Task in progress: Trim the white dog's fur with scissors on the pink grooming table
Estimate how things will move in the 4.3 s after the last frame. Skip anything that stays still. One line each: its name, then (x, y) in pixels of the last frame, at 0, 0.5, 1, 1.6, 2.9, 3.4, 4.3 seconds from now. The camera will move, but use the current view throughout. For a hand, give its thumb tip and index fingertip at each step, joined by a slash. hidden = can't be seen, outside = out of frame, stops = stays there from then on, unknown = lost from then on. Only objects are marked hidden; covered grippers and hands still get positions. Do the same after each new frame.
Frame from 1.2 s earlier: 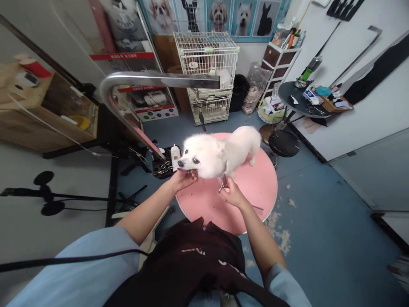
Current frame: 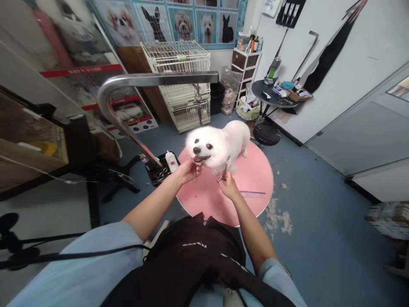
steel grooming scissors: (224, 172) (226, 168) (227, 166) (228, 160) (229, 167) (226, 169) (215, 172)
right hand: (217, 181)/(220, 175) (219, 177)/(223, 170) (221, 176)/(224, 168) (227, 173)/(226, 165) (224, 177)/(225, 169) (219, 179)/(220, 171) (210, 181)/(215, 174)

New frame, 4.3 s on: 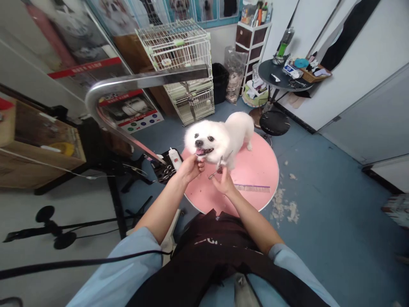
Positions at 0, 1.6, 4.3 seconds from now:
steel grooming scissors: (217, 168) (217, 168) (262, 177)
purple metal comb: (252, 188) (252, 188) (255, 175)
fluffy white dog: (220, 138) (222, 139) (235, 138)
left hand: (201, 154)/(200, 156) (197, 154)/(198, 154) (238, 187)/(241, 187)
right hand: (212, 177)/(217, 170) (208, 176)/(213, 169) (254, 169)/(259, 180)

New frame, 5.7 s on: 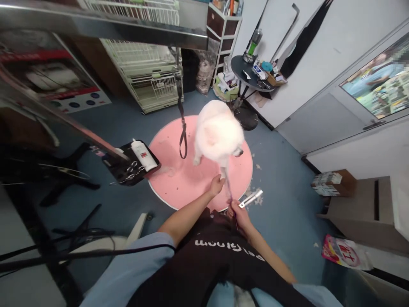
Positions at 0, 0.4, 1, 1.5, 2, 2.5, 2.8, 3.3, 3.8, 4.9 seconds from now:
steel grooming scissors: (248, 200) (227, 185) (219, 178) (216, 169) stops
purple metal comb: (229, 191) (227, 168) (222, 158) stops
fluffy white dog: (217, 134) (205, 132) (196, 132) (192, 131) (188, 131) (187, 131) (182, 136) (179, 139) (177, 141) (190, 137)
left hand: (225, 179)/(224, 181) (220, 183)/(219, 186) (216, 186)/(216, 187) (212, 185)/(213, 186) (208, 185)/(209, 185) (205, 186)/(206, 187) (204, 188)/(206, 188) (207, 188)/(208, 187) stops
right hand: (230, 200)/(227, 204) (223, 189)/(223, 189) (219, 190)/(217, 185) (219, 179)/(217, 176) (218, 175)/(216, 170) (213, 180)/(212, 173) (214, 179)/(212, 174) (216, 175)/(212, 170) (217, 176)/(213, 172) (219, 173)/(218, 171)

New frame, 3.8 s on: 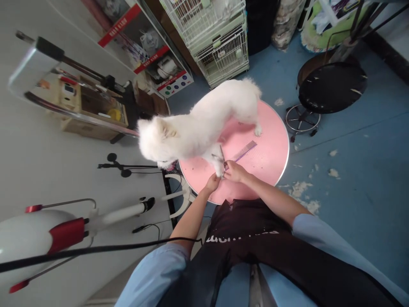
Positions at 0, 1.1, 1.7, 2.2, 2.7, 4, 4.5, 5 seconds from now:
steel grooming scissors: (224, 160) (225, 162) (223, 160) (220, 181) (219, 180) (221, 168) (222, 168) (223, 171)
fluffy white dog: (201, 125) (213, 122) (204, 121) (201, 119) (199, 116) (193, 120) (192, 123) hidden
right hand: (226, 172)/(225, 166) (229, 170)/(231, 167) (221, 172)/(222, 167) (214, 193)/(217, 187) (216, 192)/(216, 185) (221, 182)/(221, 176) (223, 181)/(222, 174) (224, 185)/(223, 178)

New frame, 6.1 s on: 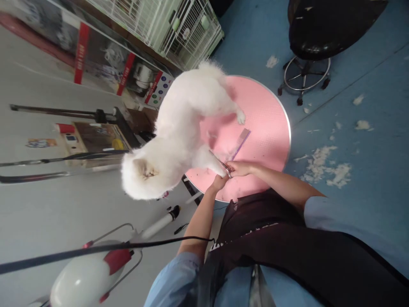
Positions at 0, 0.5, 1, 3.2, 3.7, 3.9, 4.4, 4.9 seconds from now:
steel grooming scissors: (224, 165) (222, 157) (221, 154) (225, 159) (229, 160) (232, 169) (235, 172) (237, 170)
fluffy white dog: (176, 132) (180, 134) (182, 134) (181, 134) (182, 134) (183, 134) (183, 131) (186, 128)
left hand: (230, 175)/(228, 171) (233, 170)/(232, 168) (232, 169)/(233, 170) (236, 174)/(234, 174) (236, 173)/(234, 174) (235, 171)/(233, 174) (236, 171)/(234, 174) (232, 167)/(233, 169)
right hand: (229, 179)/(225, 173) (231, 168)/(228, 163) (231, 160)/(227, 159) (234, 167)/(225, 166) (235, 170)/(229, 167) (237, 176)/(233, 173) (238, 184)/(236, 178) (240, 185)/(238, 176)

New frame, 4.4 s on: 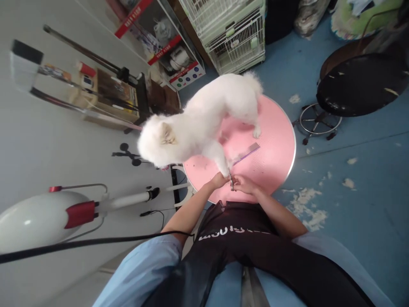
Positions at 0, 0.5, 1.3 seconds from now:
fluffy white dog: (200, 122) (205, 121) (212, 120)
left hand: (231, 178)/(228, 179) (230, 171)/(230, 174) (224, 169)/(224, 171)
right hand: (230, 189)/(229, 183) (231, 190)/(232, 183) (224, 197)/(226, 187)

